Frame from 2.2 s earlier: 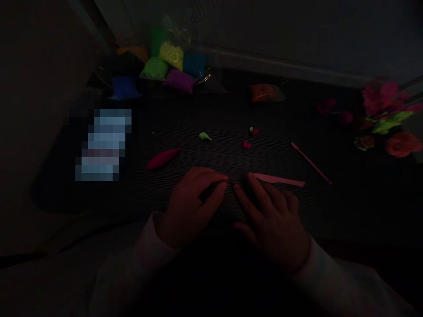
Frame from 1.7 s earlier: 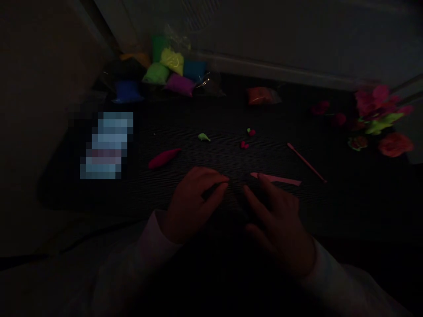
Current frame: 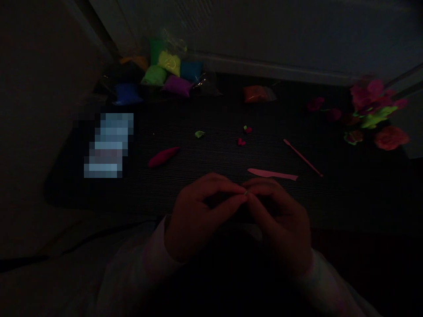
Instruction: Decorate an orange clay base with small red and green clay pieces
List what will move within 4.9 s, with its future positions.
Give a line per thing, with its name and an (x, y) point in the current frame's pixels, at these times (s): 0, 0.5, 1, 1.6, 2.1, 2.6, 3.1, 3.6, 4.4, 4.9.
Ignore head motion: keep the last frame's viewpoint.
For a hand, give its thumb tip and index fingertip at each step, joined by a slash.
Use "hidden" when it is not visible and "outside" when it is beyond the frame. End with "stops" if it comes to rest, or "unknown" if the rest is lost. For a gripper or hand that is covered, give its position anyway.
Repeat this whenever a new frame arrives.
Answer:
small red clay piece: (241, 142) (241, 142) (241, 142) (241, 142) (238, 142) (238, 146) (234, 164) stops
tiny green clay piece: (243, 190) (243, 190) (242, 189) (234, 177) (225, 168) (216, 158) (225, 163) (227, 166) (230, 167) (226, 165)
left hand: (242, 198)/(247, 194) (236, 193)/(239, 190) (238, 194)/(242, 192) (229, 178)/(233, 178) (221, 169)/(224, 168) (214, 160)/(214, 159) (222, 166)/(223, 163) (228, 168)/(228, 166) stops
right hand: (246, 197)/(244, 196) (246, 199)/(244, 193) (246, 197)/(245, 197) (255, 146)/(255, 141) (238, 146)/(238, 144) (237, 150)/(235, 141) (235, 174)/(231, 157) (234, 172)/(230, 156) (231, 175)/(235, 152) (232, 176)/(235, 148)

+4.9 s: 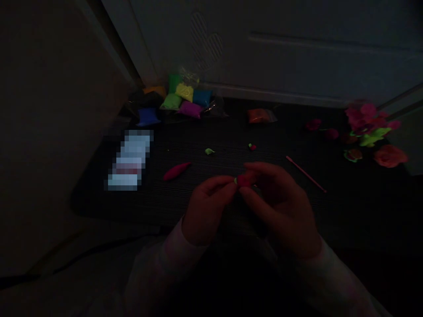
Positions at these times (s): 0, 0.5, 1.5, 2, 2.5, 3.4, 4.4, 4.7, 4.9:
orange clay lump: (391, 156) (391, 156) (391, 156) (391, 156) (391, 156) (391, 156) (381, 153) (398, 166) (314, 195)
small red clay piece: (242, 180) (242, 180) (244, 180) (243, 181) (241, 183) (261, 160) (264, 158) stops
tiny green clay piece: (235, 180) (236, 183) (236, 182) (236, 183) (246, 171) (258, 159) stops
left hand: (237, 184)/(236, 180) (237, 189)/(234, 181) (236, 184)/(235, 181) (237, 186)/(237, 186) (234, 184)/(236, 184) (217, 183)/(221, 184) (220, 182)/(219, 181) (226, 182)/(224, 179) (259, 197)/(252, 178)
right hand: (242, 191)/(244, 167) (242, 190)/(244, 170) (241, 187)/(247, 167) (242, 188)/(248, 169) (240, 190)/(245, 170) (261, 158)/(257, 156) (385, 148)/(383, 146) (380, 163)/(396, 161) (315, 210)/(333, 192)

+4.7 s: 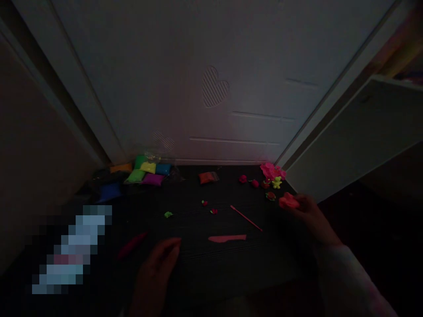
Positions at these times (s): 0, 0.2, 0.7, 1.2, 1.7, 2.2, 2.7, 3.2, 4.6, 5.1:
orange clay lump: (289, 203) (238, 240) (205, 282) (205, 311) (199, 283) (194, 243) (197, 238) (197, 239) (196, 246) (194, 279)
small red clay piece: (215, 211) (215, 211) (215, 211) (215, 211) (215, 211) (215, 211) (216, 212) (215, 214) (216, 213) (214, 221)
tiny green clay piece: (211, 211) (211, 211) (211, 211) (211, 211) (211, 211) (211, 211) (213, 211) (211, 214) (212, 213) (210, 220)
left hand: (181, 245)/(181, 242) (203, 254)/(202, 235) (212, 298)/(211, 273) outside/(202, 315) (197, 278)/(200, 269) (197, 246)/(199, 238) (198, 240)/(200, 230) (198, 241)/(200, 230) (196, 250)/(197, 235) (192, 277)/(186, 286)
right hand: (281, 202)/(288, 199) (241, 253)/(248, 234) (221, 295)/(216, 260) (209, 314)/(207, 304) (205, 279)/(204, 268) (222, 211)/(218, 208) (218, 212)/(215, 205) (214, 215)/(215, 213) (216, 215)/(217, 210) (193, 289)/(193, 265)

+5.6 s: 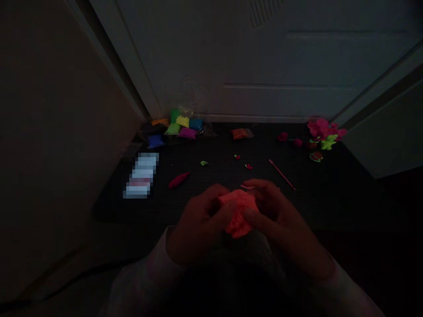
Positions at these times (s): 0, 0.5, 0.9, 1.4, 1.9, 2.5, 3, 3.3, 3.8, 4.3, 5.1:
orange clay lump: (238, 212) (235, 197) (232, 207) (237, 217) (222, 208) (230, 216) (239, 210) (240, 210) (241, 213) (232, 211) (229, 197)
left hand: (235, 204)/(235, 210) (230, 195)/(230, 197) (238, 223)/(230, 191) (242, 238)/(242, 199) (234, 215)/(225, 198) (235, 217)/(226, 213) (233, 209)/(231, 206) (233, 209)/(232, 214) (238, 213)/(234, 201) (227, 204)/(233, 203) (222, 194)/(224, 179)
right hand: (242, 212)/(239, 190) (246, 213)/(244, 184) (250, 224)/(247, 192) (264, 235)/(253, 228) (237, 232)/(236, 213) (241, 220)/(238, 214) (241, 212)/(236, 195) (240, 204)/(231, 203) (247, 212)/(234, 198) (239, 207)/(229, 202) (240, 197)/(237, 188)

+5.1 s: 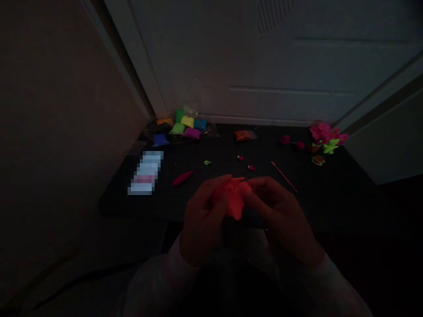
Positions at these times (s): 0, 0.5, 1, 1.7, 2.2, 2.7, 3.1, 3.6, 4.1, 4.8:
orange clay lump: (234, 195) (234, 201) (229, 205) (234, 212) (233, 208) (236, 210) (232, 211) (233, 216) (238, 209) (236, 214)
left hand: (227, 192)/(229, 177) (233, 193)/(236, 180) (232, 199)/(236, 191) (229, 203)/(235, 199) (228, 200)/(229, 189) (229, 205)/(234, 201) (228, 205)/(232, 206) (227, 208)/(230, 210) (224, 204)/(225, 196) (230, 208)/(235, 200)
right hand: (244, 195)/(242, 187) (241, 196)/(237, 192) (240, 202)/(236, 189) (236, 205)/(236, 191) (236, 203)/(233, 193) (238, 205)/(237, 199) (238, 210)/(234, 202) (234, 214)/(229, 209) (241, 202)/(241, 196) (240, 207)/(237, 202)

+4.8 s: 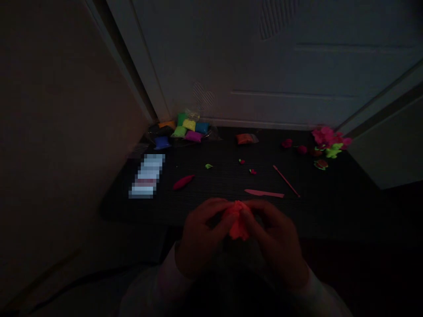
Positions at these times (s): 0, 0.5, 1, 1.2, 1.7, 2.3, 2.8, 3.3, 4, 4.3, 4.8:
orange clay lump: (238, 220) (233, 224) (236, 229) (233, 229) (231, 223) (234, 235) (231, 232) (235, 230) (235, 219) (233, 220) (232, 211)
left hand: (232, 214)/(237, 206) (232, 216)/(234, 210) (230, 223)/(240, 222) (234, 221)/(231, 206) (230, 211)/(237, 206) (236, 222)/(242, 215) (233, 219)/(238, 219) (233, 222)/(240, 221) (230, 218)/(230, 204) (232, 216)/(234, 226) (229, 209)/(232, 216)
right hand: (242, 213)/(238, 208) (239, 221)/(232, 213) (240, 222)/(234, 221) (243, 221)/(237, 222) (243, 214)/(237, 211) (243, 221)/(242, 225) (240, 233)/(237, 214) (241, 225)/(234, 224) (239, 217)/(230, 214) (238, 218)/(230, 218) (240, 214)/(228, 211)

